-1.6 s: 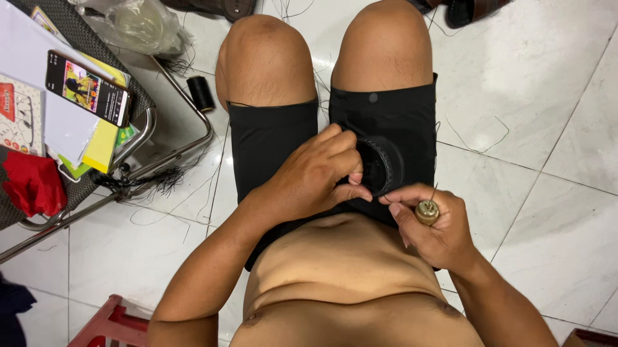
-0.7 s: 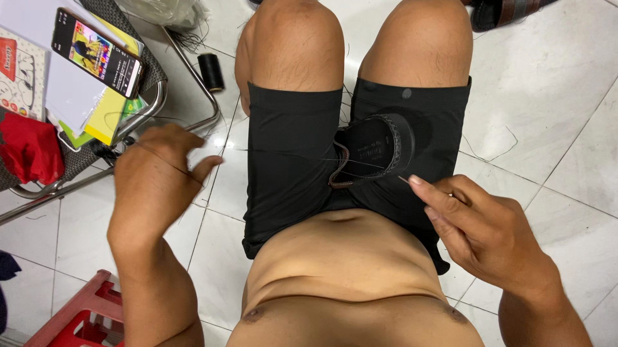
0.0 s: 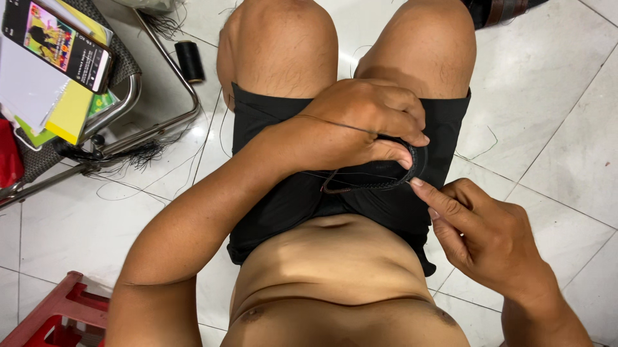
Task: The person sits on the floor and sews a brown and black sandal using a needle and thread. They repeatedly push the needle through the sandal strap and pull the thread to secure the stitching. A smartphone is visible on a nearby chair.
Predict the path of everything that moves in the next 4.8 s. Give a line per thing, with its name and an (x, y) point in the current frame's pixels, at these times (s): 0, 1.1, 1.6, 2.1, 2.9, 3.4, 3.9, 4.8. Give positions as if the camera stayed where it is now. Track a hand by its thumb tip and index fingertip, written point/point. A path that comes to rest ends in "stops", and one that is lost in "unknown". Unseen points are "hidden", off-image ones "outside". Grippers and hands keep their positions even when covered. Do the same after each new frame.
black slide sandal with brown strap: (377, 172) (390, 171) (391, 169) (386, 171) (368, 173) (368, 169) (361, 173) (384, 165)
wooden-handled stitching awl: (452, 202) (438, 207) (438, 208) (438, 209) (468, 250) (586, 265) (585, 210) (440, 210)
black sewing thread: (333, 122) (288, 221) (295, 203) (411, 198) (374, 191) (484, 218) (292, 152) (391, 196)
left hand: (414, 168)/(425, 148) (395, 221)/(384, 225) (393, 206)/(393, 184) (396, 210)/(406, 176) (345, 197)/(343, 198) (373, 207)/(370, 182) (245, 150)/(242, 151) (389, 198)/(368, 183)
right hand: (442, 212)/(419, 187) (427, 213)/(433, 197) (426, 212)/(431, 197) (445, 224)/(447, 187) (424, 232)/(433, 235) outside (613, 206)/outside (404, 209)/(401, 201)

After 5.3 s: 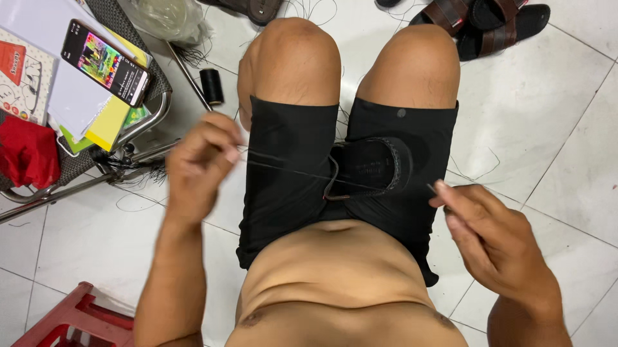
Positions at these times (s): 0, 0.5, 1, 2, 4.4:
black slide sandal with brown strap: (369, 169) (368, 168) (379, 174) (388, 165) (384, 175)
wooden-handled stitching awl: (452, 204) (436, 204) (446, 201) (440, 199) hidden
black sewing thread: (290, 168) (359, 174) (359, 174) (396, 181) (493, 171)
left hand: (239, 154)/(232, 161) (366, 162)/(382, 136) (420, 173)/(431, 153) (399, 205)/(395, 186) (343, 197)/(344, 157)
right hand: (453, 222)/(441, 189) (442, 213)/(411, 188) (449, 206)/(422, 185) (436, 207)/(424, 193) (611, 197)/(598, 211)

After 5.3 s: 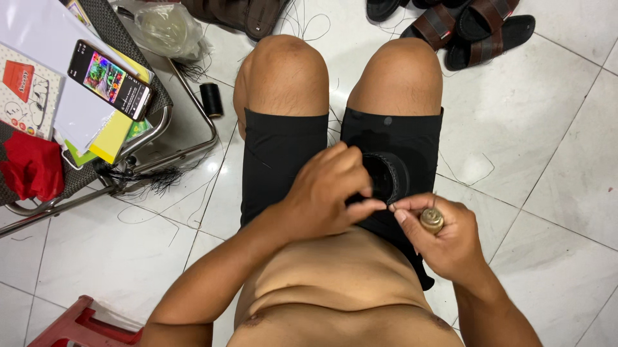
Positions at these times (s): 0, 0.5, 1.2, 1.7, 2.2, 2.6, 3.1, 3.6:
black slide sandal with brown strap: (375, 176) (375, 176) (367, 184) (363, 177) (372, 175) (374, 181) (370, 190) (368, 189)
wooden-handled stitching awl: (432, 219) (438, 216) (456, 208) (440, 204) (444, 212) (462, 230) (452, 238) (470, 250)
black sewing thread: (388, 205) (271, 177) (361, 193) (322, 187) (280, 181) (386, 206) (415, 215) (399, 215)
left hand: (386, 211)/(367, 199) (208, 174)/(199, 165) (410, 184)/(417, 170) (409, 195)/(406, 174) (400, 209)/(405, 206) (397, 225)/(405, 182) (404, 226)/(415, 182) (366, 216)/(375, 213)
right hand: (402, 219)/(399, 212) (437, 230)/(416, 205) (459, 234)/(423, 195) (432, 212)/(419, 197) (429, 220)/(420, 201) (465, 247)/(432, 219) (476, 237)/(435, 242) (427, 243)/(439, 234)

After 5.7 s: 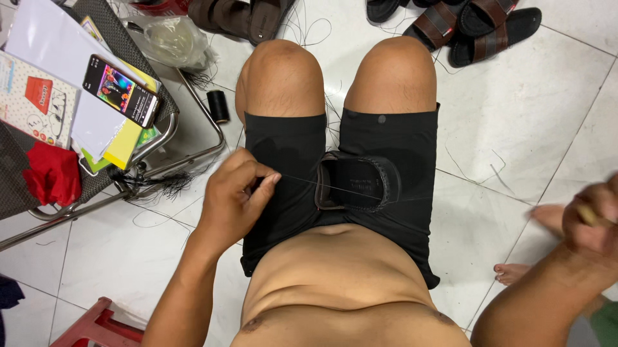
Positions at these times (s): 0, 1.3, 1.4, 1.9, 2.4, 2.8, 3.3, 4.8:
black slide sandal with brown strap: (359, 183) (372, 165) (382, 168) (408, 196) (395, 190) (395, 192) (401, 175) (398, 150)
wooden-handled stitching awl: (587, 214) (414, 187) (437, 184) (461, 115) (447, 111) (437, 115) (452, 109) (450, 91)
black sewing thread: (314, 183) hidden hidden (378, 255) (373, 250) (376, 254) hidden hidden
left hand: (279, 177)/(271, 179) (358, 189)/(354, 149) (351, 183)/(342, 116) (371, 223)/(372, 199) (362, 211)/(369, 190) (368, 209)/(371, 185) (299, 176)/(282, 141) (244, 331)/(215, 326)
right hand: (587, 199)/(570, 185) (394, 186)/(421, 156) (415, 175)/(432, 148) (520, 75)/(418, 83) (495, 70)/(410, 78) (478, 72)/(403, 78) (424, 113)/(427, 86) (418, 95)/(422, 71)

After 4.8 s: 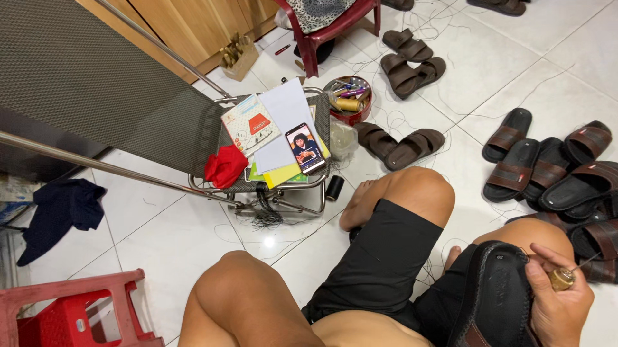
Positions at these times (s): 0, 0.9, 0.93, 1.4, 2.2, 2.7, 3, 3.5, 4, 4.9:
black slide sandal with brown strap: (494, 301) (491, 301) (492, 299) (492, 304) (477, 291) (473, 289) (473, 296) (471, 323) (482, 298) (466, 317)
wooden-handled stitching awl: (561, 279) (555, 276) (556, 275) (557, 275) (561, 335) (528, 318) (519, 342) outside outside outside
left hand: outside/(271, 346) outside outside/(269, 346) (425, 273)/(412, 253) (428, 313)/(447, 264) (448, 316)/(462, 279) (464, 292)/(479, 271) (452, 308)/(453, 309) (452, 334)/(456, 329) (298, 208)/(297, 199)
right hand: (530, 267)/(538, 252) (526, 264)/(534, 249) (526, 264)/(534, 249) (527, 265)/(536, 250) (534, 313)/(563, 293) (502, 311)/(519, 281) (493, 328)/(514, 300) outside outside/(531, 340) (501, 339)/(503, 326)

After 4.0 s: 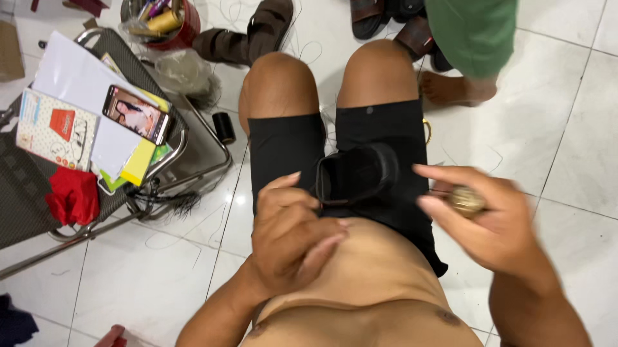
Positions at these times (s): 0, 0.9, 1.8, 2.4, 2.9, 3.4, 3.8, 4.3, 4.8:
black slide sandal with brown strap: (357, 175) (371, 184) (372, 179) (377, 184) (376, 187) (378, 186) (379, 185) (384, 186) (377, 183)
wooden-handled stitching awl: (465, 200) (431, 179) (440, 200) (441, 201) (444, 200) (436, 208) (442, 203) (458, 203) (441, 197)
black sewing thread: hidden (283, 201) (291, 182) hidden hidden hidden hidden hidden hidden
left hand: (346, 231)/(348, 224) (173, 187)/(165, 179) (400, 217)/(393, 155) (398, 183)/(408, 168) (402, 185)/(410, 169) (392, 189)/(403, 167) (402, 190)/(412, 168) (411, 183)/(417, 170) (394, 184)/(402, 166)
right hand: (421, 211)/(419, 178) (405, 183)/(403, 170) (441, 218)/(411, 196) (446, 218)/(412, 195) (450, 218)/(416, 197) (449, 221)/(409, 200) (446, 220)/(413, 199) (466, 228)/(426, 199) (448, 215)/(412, 192)

